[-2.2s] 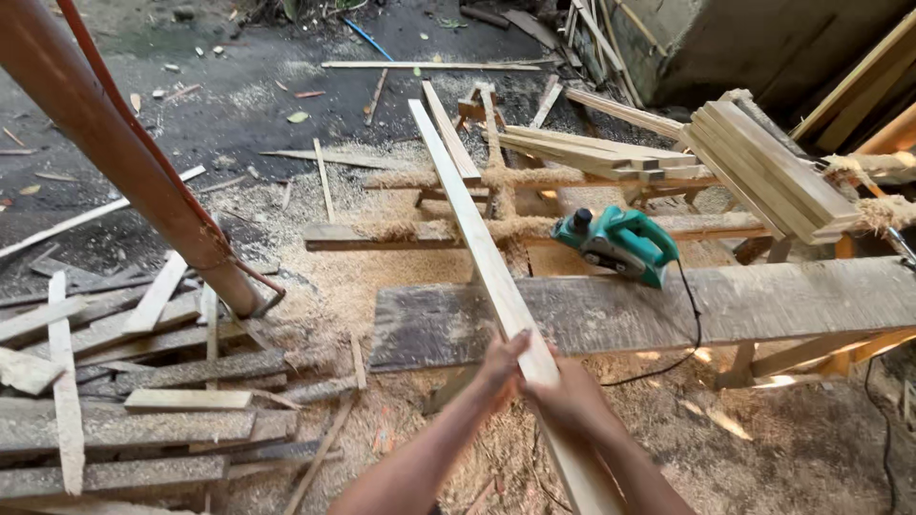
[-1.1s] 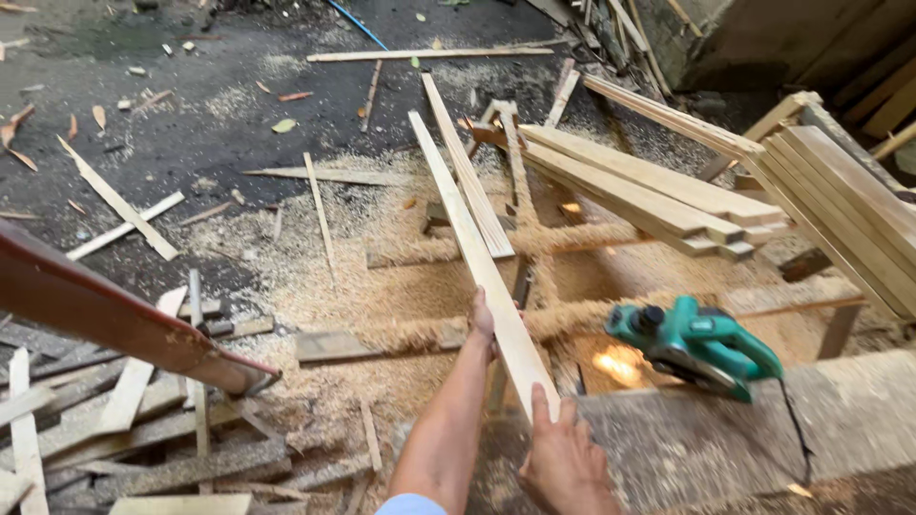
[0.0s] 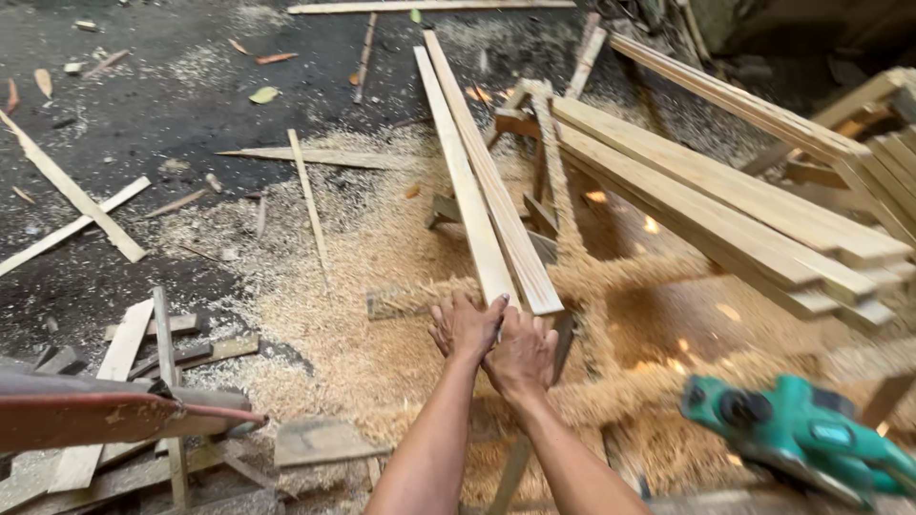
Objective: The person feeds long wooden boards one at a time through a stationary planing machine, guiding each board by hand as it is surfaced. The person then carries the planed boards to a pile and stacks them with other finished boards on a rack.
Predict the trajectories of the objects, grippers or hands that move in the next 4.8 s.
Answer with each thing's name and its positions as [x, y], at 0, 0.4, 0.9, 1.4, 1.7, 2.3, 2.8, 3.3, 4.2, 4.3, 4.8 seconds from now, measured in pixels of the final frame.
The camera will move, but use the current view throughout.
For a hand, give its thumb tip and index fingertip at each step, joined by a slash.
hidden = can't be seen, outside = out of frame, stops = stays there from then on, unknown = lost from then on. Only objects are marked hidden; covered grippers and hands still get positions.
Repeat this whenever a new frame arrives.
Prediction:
left hand: [506, 300]/[470, 299] [488, 295]/[460, 291] [458, 267]/[431, 268] [487, 283]/[438, 267] [469, 339]/[451, 321] outside unknown
right hand: [500, 335]/[505, 315] [501, 323]/[507, 306] [502, 330]/[493, 347] [518, 326]/[503, 338] [524, 401]/[513, 402] outside outside unknown

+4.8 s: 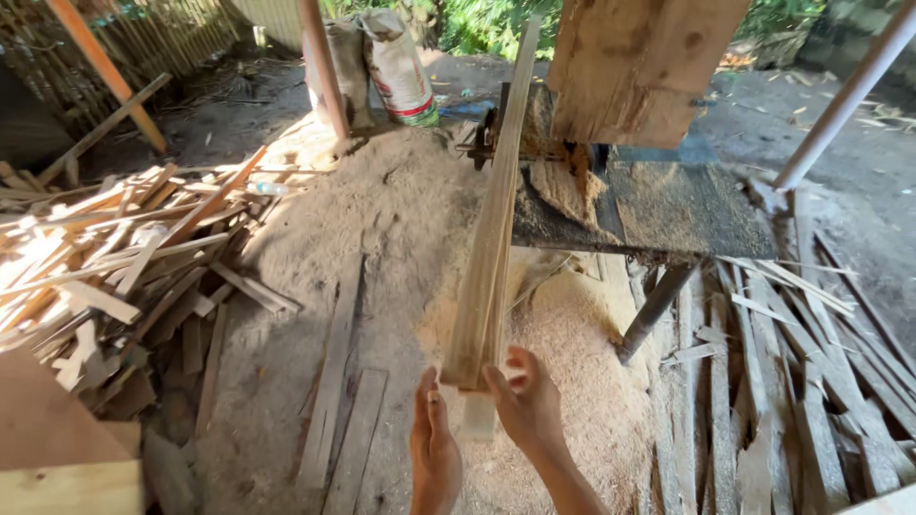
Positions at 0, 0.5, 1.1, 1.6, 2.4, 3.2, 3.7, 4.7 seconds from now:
pinkish grained wooden board: [494, 229] [473, 185] [530, 273] [543, 335] outside outside [610, 454] [732, 456]
left hand: [431, 393]/[432, 369] [431, 342]/[448, 335] [535, 398]/[538, 384] [586, 367]/[577, 352] [588, 499]/outside outside [617, 504]/[604, 514] outside
right hand: [488, 371]/[511, 355] [459, 347]/[505, 319] [566, 438]/[569, 418] outside outside outside outside outside

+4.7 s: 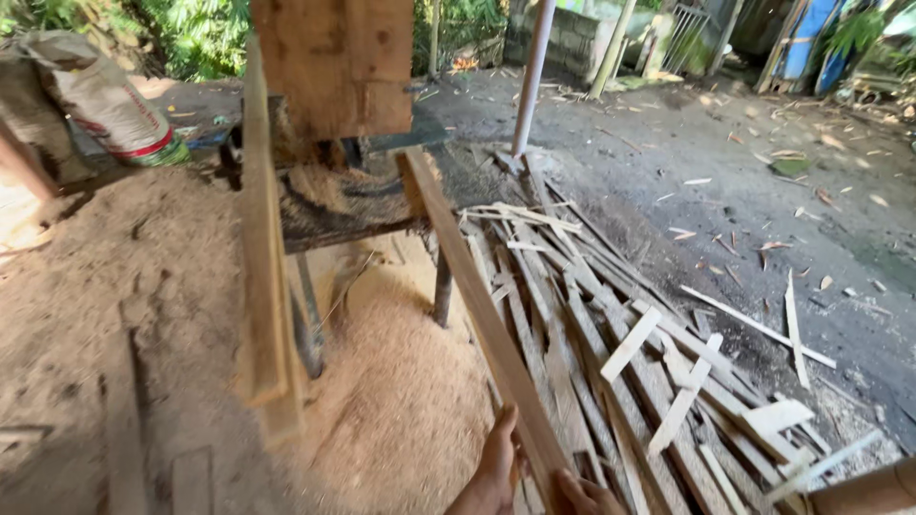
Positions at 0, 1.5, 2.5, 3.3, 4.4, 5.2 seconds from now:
pinkish grained wooden board: [494, 343] [478, 231] [510, 300] [534, 333] outside outside
left hand: [511, 401]/[508, 409] [486, 251]/[491, 261] [494, 257]/[476, 268] [500, 267]/[496, 278] outside outside
right hand: [557, 459]/[558, 474] [527, 325]/[529, 326] [535, 350]/[550, 364] [594, 421]/[587, 446] outside outside

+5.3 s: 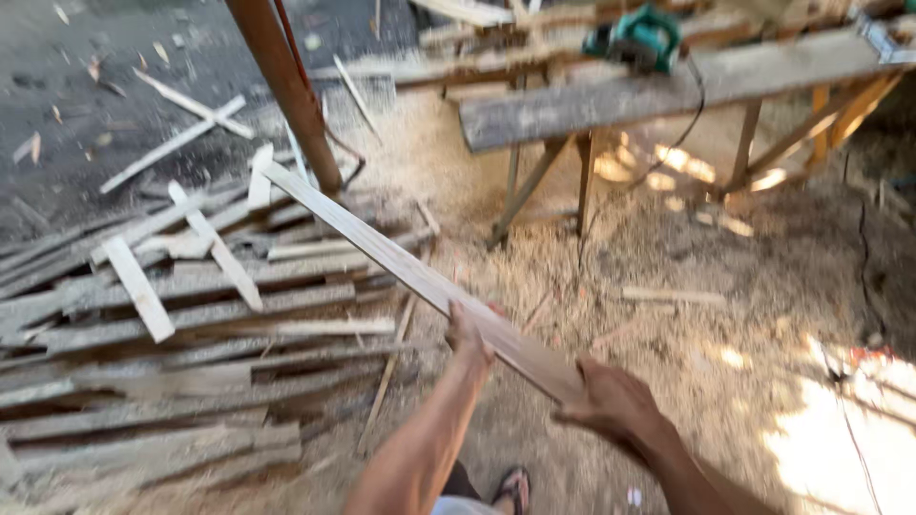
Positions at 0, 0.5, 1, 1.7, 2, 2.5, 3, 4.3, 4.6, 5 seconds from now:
pinkish grained wooden board: [479, 318] [516, 220] [522, 134] [520, 101] [514, 92] [484, 55] [464, 29] outside outside [448, 8]
left hand: [448, 297]/[478, 300] [525, 228]/[551, 238] [535, 138]/[547, 143] [529, 104]/[536, 118] [506, 64]/[510, 79] [498, 56]/[470, 57] [485, 47]/[461, 48] [470, 47]/[457, 51] [463, 45]/[460, 51] [468, 40]/[463, 48]
right hand: [559, 423]/[579, 385] [602, 356]/[610, 324] [547, 197]/[553, 184] [535, 122]/[540, 124] [532, 102]/[544, 105] [510, 85]/[525, 60] [502, 69]/[501, 44] [466, 36]/[468, 32] [465, 36]/[466, 34] [480, 55]/[480, 39]

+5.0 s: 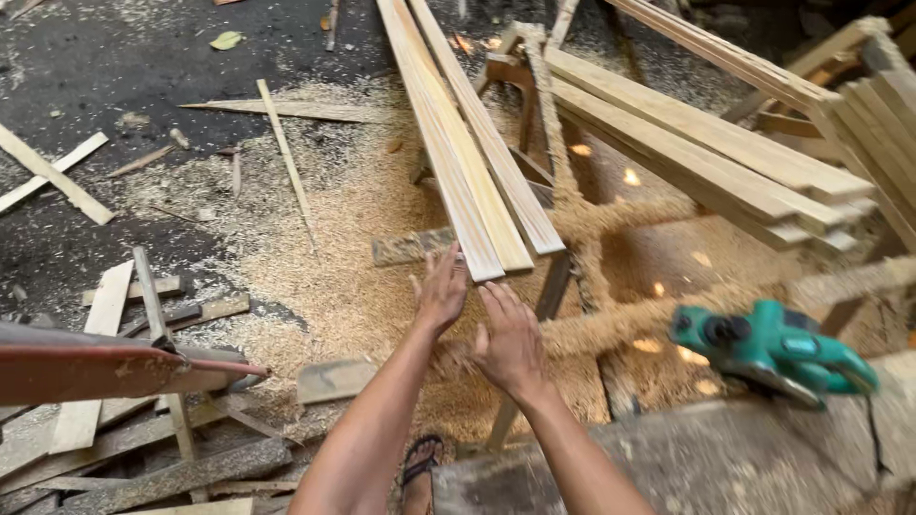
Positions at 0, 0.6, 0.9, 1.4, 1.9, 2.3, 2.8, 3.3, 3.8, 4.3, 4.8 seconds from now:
left hand: [463, 258]/[453, 241] [475, 428]/[465, 386] outside outside unknown
right hand: [484, 328]/[487, 289] outside/[562, 468] outside outside unknown

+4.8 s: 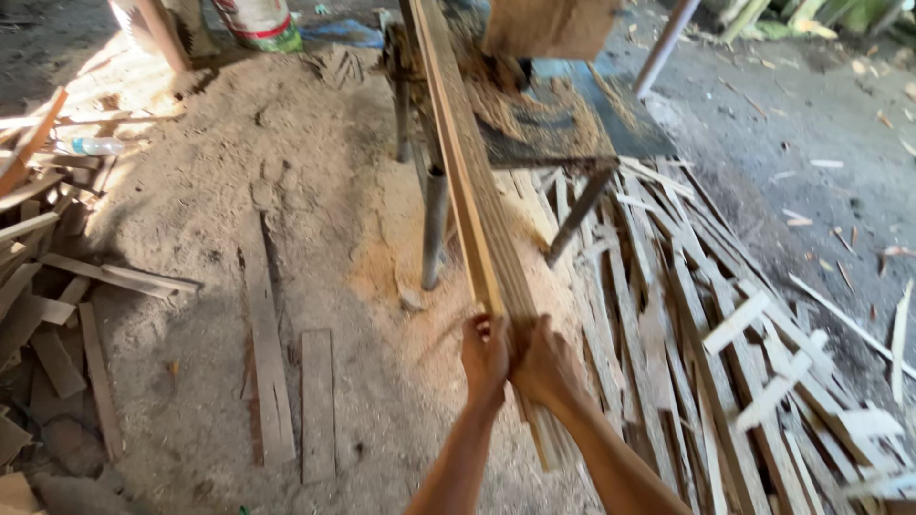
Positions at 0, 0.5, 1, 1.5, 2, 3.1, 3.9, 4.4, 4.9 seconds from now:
bunch of long tan wooden boards: [479, 215] [520, 298] [550, 372] [571, 367] [579, 380] [559, 353] [552, 285] [566, 310] [570, 332]
left hand: [498, 318]/[491, 316] [552, 379]/[520, 369] [570, 404]/[551, 396] [621, 449]/[587, 440] [615, 410]/[562, 402] [556, 352]/[565, 343] [569, 313]/[585, 326] [574, 350]/[590, 364] [596, 372]/[604, 390]
right hand: [506, 362]/[544, 320] outside/[587, 452] outside outside outside outside/[603, 500] [581, 452]/[595, 439] [604, 483]/[618, 458] [602, 501]/[621, 486]

